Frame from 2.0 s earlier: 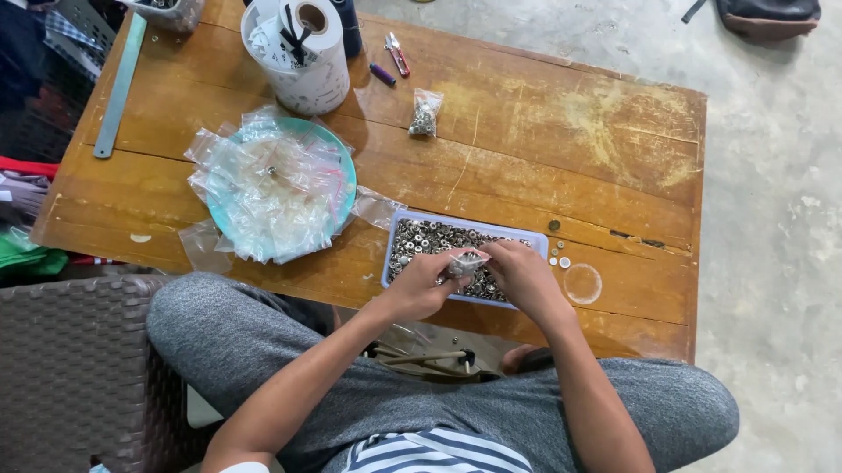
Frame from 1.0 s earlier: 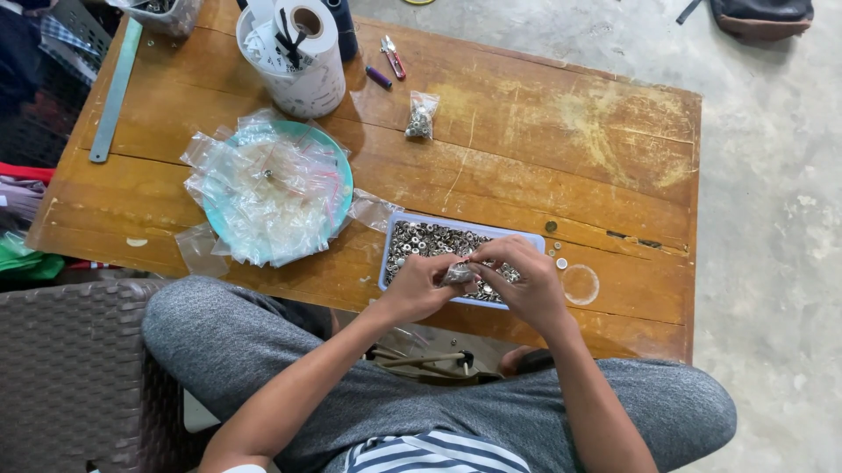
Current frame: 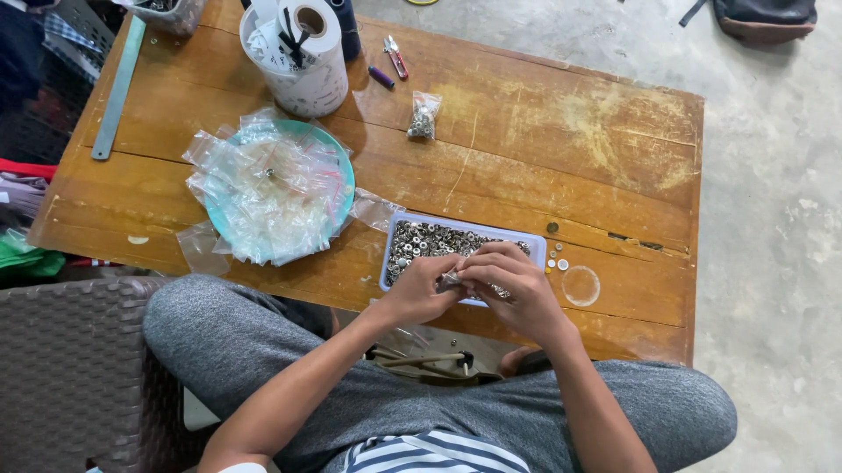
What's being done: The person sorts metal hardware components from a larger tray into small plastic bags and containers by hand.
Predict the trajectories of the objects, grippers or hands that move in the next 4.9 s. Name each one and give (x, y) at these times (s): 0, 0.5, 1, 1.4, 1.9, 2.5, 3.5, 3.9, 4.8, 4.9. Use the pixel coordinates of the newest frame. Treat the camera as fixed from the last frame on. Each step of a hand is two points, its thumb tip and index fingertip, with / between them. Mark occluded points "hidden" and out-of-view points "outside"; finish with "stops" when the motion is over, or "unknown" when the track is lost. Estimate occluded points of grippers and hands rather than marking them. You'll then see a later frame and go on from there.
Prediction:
small plastic bag filled with metal parts: (450, 279) (451, 273) (454, 274) (451, 273) (450, 261) (456, 267) (455, 267) (454, 270) stops
left hand: (476, 291)/(468, 282) (474, 279)/(471, 274) (475, 285)/(478, 274) (469, 279)/(471, 276) (472, 266)/(476, 260) (476, 269)/(474, 266) (474, 270)/(472, 265) (478, 281)/(470, 268) (476, 290)/(474, 281) (473, 288)/(473, 281)
right hand: (465, 279)/(459, 278) (469, 276)/(463, 270) (466, 275)/(461, 272) (465, 277)/(458, 274) (500, 248)/(496, 234) (485, 271)/(479, 265) (484, 271)/(479, 268) (475, 266)/(476, 253) (468, 280)/(463, 272) (470, 279)/(462, 267)

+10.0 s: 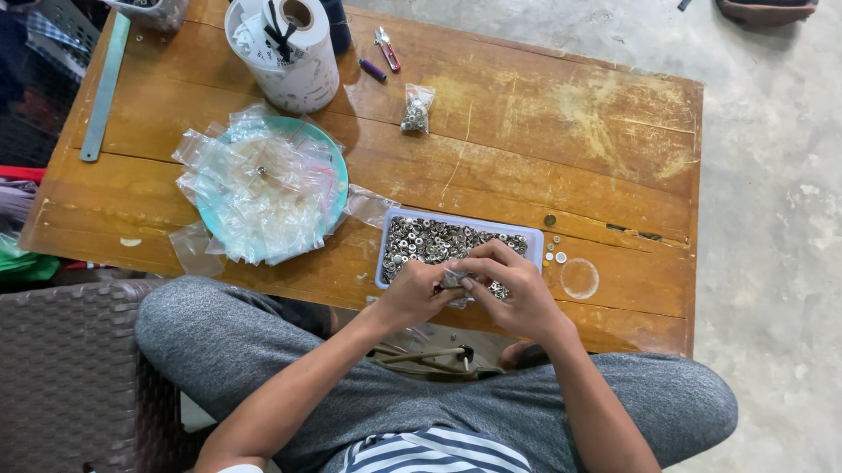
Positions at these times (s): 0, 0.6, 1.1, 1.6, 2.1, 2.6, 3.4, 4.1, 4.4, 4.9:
small plastic bag filled with metal parts: (453, 280) (449, 273) (455, 273) (465, 275) (470, 268) (470, 146) (455, 155) (429, 129) stops
left hand: (475, 292)/(468, 279) (475, 285)/(475, 270) (477, 287)/(479, 268) (482, 298)/(480, 275) (476, 295)/(481, 258) (474, 291)/(481, 275) (475, 310)/(476, 309) (395, 260)/(406, 239) (274, 188)/(273, 169) (263, 182)/(254, 171)
right hand: (464, 278)/(453, 267) (465, 276)/(462, 269) (467, 274)/(461, 265) (475, 270)/(474, 263) (482, 258)/(475, 248) (475, 123)/(470, 117) (461, 130)/(458, 125) (469, 252)/(457, 223) (472, 279)/(462, 257) (473, 281)/(462, 263)

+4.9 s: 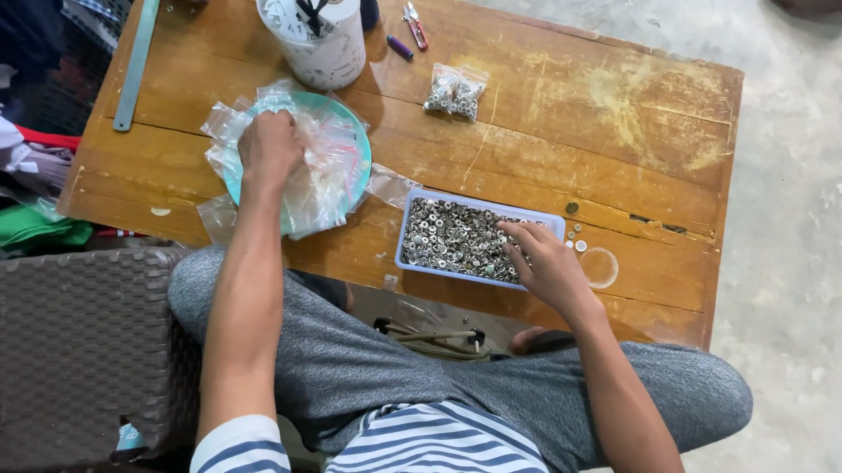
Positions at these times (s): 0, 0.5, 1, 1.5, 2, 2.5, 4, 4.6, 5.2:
small clear zip bag: hidden (347, 131) (498, 250) (500, 229) (493, 224) (491, 232) (488, 273) stops
left hand: (298, 143)/(289, 131) (351, 129)/(355, 128) (487, 235)/(503, 219) (495, 259)/(495, 249) (490, 257)/(493, 247) (483, 246)/(478, 247) (504, 292)/(508, 258) (494, 285)/(503, 255) (498, 285)/(506, 255)
right hand: (508, 247)/(498, 228) (507, 242)/(500, 226) (520, 228)/(512, 222) (510, 233)/(508, 238) (493, 249)/(492, 251) (505, 245)/(506, 249) (489, 266)/(491, 262) (493, 269)/(493, 261) (493, 265)/(494, 254)

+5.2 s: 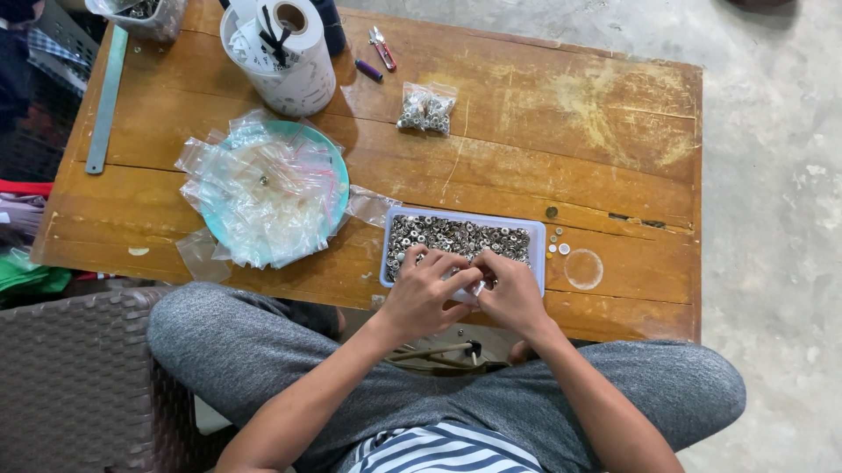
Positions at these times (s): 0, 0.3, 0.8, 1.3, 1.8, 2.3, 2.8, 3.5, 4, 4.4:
small clear zip bag: (466, 290) (449, 269) (431, 256) (431, 254) (436, 256) (441, 255) (444, 253) (444, 255) (443, 254) (446, 262)
left hand: (478, 304)/(482, 274) (459, 282)/(462, 253) (439, 264)/(441, 242) (441, 267)/(438, 240) (450, 272)/(441, 242) (456, 268)/(448, 240) (452, 266)/(453, 235) (453, 268)/(452, 238) (454, 267)/(452, 237) (461, 274)/(459, 243)
right hand: (472, 284)/(472, 273) (462, 276)/(460, 262) (458, 277)/(455, 245) (482, 253)/(474, 233) (462, 273)/(470, 233) (478, 253)/(470, 232) (474, 259)/(464, 230) (488, 255)/(470, 244) (476, 250)/(471, 244) (466, 259)/(465, 249)

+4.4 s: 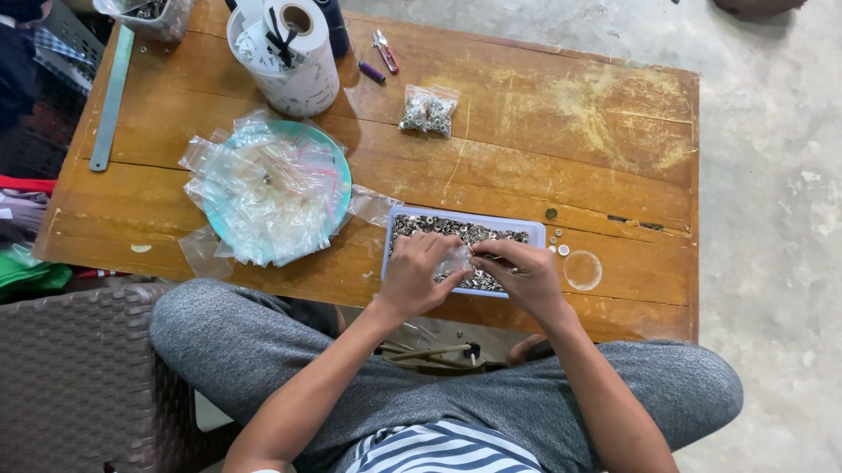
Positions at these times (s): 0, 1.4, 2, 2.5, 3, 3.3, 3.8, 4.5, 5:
small clear zip bag: (453, 263) (426, 244) (429, 248) (444, 257) (448, 261) (448, 266) (434, 252) (452, 265) (449, 265)
left hand: (467, 276)/(465, 244) (456, 255)/(437, 220) (458, 261)/(440, 225) (462, 273)/(457, 237) (460, 275)/(458, 242) (462, 281)/(462, 247) (460, 262)/(442, 231) (467, 277)/(464, 245) (471, 278)/(460, 247)
right hand: (473, 260)/(473, 250) (493, 256)/(474, 247) (491, 249)/(481, 232) (483, 248)/(480, 234) (473, 261)/(467, 249) (474, 258)/(470, 252) (464, 261)/(461, 256) (470, 261)/(471, 255) (476, 270)/(470, 243)

